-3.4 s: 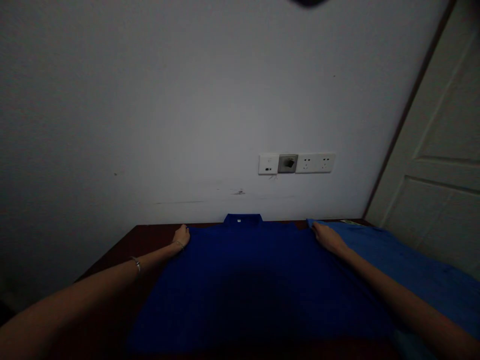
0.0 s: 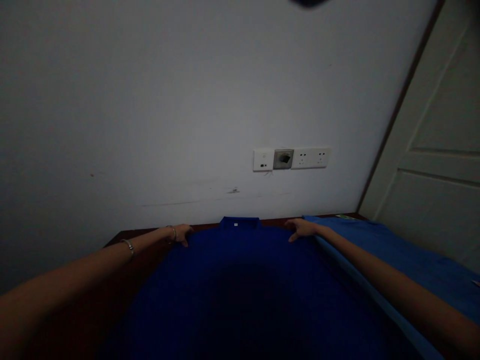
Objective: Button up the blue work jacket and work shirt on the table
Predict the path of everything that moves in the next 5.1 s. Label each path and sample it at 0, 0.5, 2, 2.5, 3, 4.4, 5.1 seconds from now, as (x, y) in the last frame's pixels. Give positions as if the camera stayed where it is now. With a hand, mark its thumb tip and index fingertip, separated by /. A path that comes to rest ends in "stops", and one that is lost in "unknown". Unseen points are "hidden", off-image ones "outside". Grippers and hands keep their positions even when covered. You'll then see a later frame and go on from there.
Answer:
dark blue work jacket with reflective stripe: (244, 285) (243, 290) outside outside outside outside (478, 343)
left hand: (184, 247)/(195, 240) (185, 243)/(188, 238) (317, 166)/(317, 164) (345, 173)/(346, 171) (377, 187)/(374, 189) (311, 216)/(300, 220) (299, 217)/(293, 216)

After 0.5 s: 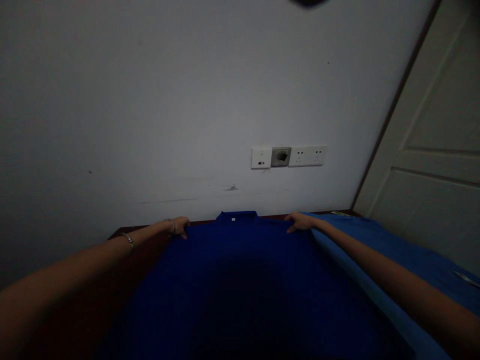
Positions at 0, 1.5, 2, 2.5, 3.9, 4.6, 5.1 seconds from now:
dark blue work jacket with reflective stripe: (240, 283) outside outside (471, 323) (476, 333) (457, 328) (451, 321)
left hand: (184, 239)/(187, 234) (312, 164)/(313, 161) (340, 171)/(341, 169) (370, 185)/(368, 187) (307, 213)/(296, 217) (295, 213)/(289, 212) (246, 237)/(244, 234)

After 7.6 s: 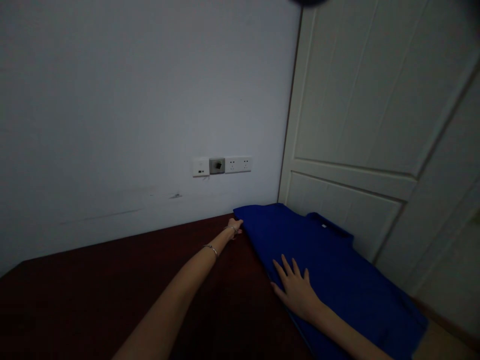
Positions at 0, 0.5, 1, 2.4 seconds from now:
dark blue work jacket with reflective stripe: (323, 270) (321, 272) (300, 262) (195, 259)
left hand: (242, 221)/(238, 222) (249, 218)/(247, 218) (231, 219)/(228, 218) (111, 304)/(98, 313)

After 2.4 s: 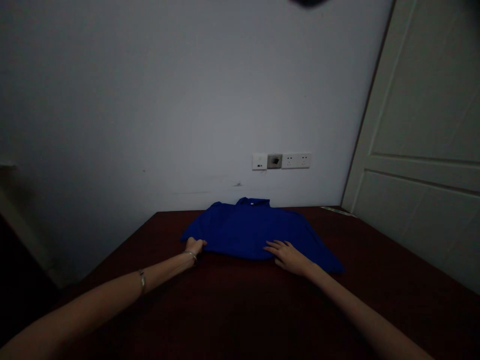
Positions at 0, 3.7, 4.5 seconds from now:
dark blue work jacket with reflective stripe: (253, 232) (253, 244) (255, 239)
left hand: (205, 242)/(200, 243) (208, 202)/(208, 202) (205, 225)/(207, 222)
right hand: (278, 260)/(264, 248) (306, 206)/(303, 205) (316, 213)/(312, 211)

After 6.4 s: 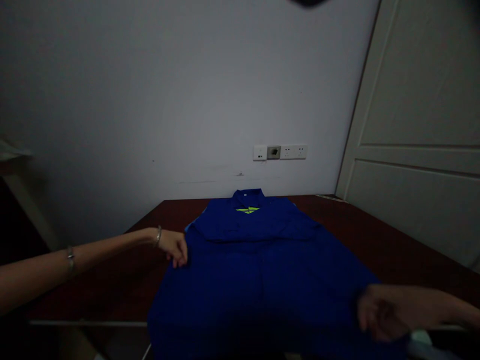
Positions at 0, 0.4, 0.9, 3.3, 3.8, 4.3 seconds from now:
dark blue work jacket with reflective stripe: (259, 258) (259, 258) (259, 258) (261, 247) stops
left hand: (183, 264)/(186, 267) (206, 227)/(208, 221) (212, 224)/(222, 215) (236, 206)/(239, 208) (251, 209)/(251, 206) (251, 209)/(251, 207)

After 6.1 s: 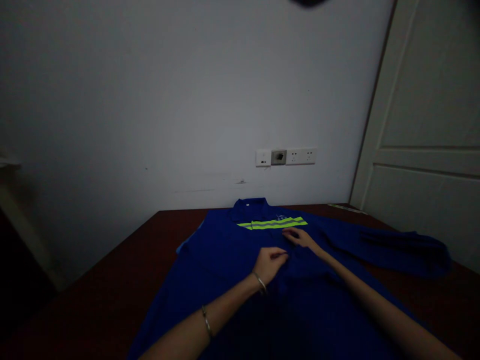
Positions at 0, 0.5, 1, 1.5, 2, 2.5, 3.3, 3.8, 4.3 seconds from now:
left hand: (286, 256)/(289, 255) (251, 238)/(253, 227) (255, 243)/(255, 235) (253, 241)/(254, 237) (249, 237)/(248, 239) (252, 237)/(249, 238) (255, 238)/(253, 239) (253, 236)/(252, 237) (257, 239)/(258, 240)
right hand: (286, 234)/(281, 232) (281, 213)/(277, 209) (261, 238)/(257, 230) (259, 245)/(255, 242) (260, 239)/(259, 242) (256, 243)/(255, 247) (255, 242)/(256, 246) stops

